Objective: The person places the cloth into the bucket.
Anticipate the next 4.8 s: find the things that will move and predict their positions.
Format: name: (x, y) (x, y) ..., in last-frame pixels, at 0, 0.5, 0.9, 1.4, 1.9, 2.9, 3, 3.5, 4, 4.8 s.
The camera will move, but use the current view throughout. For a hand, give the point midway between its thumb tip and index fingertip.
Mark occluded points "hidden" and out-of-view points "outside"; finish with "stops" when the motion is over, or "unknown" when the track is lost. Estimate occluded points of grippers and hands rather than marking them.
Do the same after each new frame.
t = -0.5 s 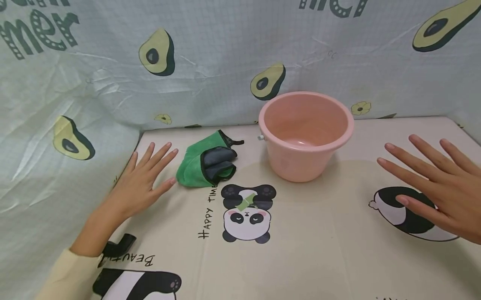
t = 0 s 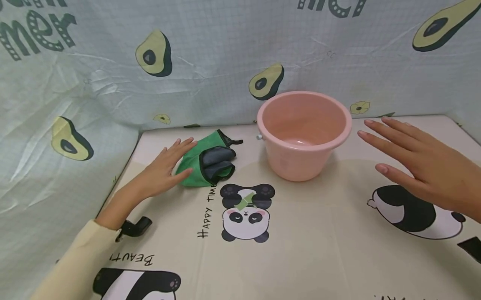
green and gray cloth: (207, 161) (207, 161) (207, 161) (208, 163) (210, 162) (209, 161) (209, 162) (209, 163) (212, 163) (224, 147)
left hand: (192, 156) (205, 156) (206, 161) (204, 162) (207, 163) (207, 162) (208, 162) (209, 164) (215, 166) (223, 140)
right hand: (363, 153) (358, 119) (344, 109) (335, 116) stops

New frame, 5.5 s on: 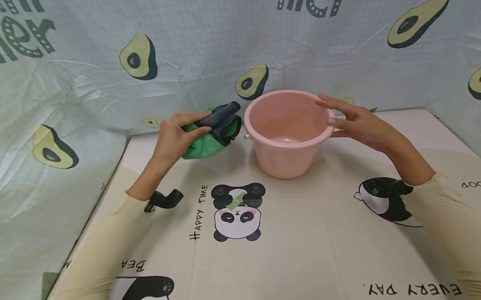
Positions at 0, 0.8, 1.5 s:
green and gray cloth: (212, 132) (214, 122) (219, 113)
left hand: (208, 121) (210, 112) (215, 102)

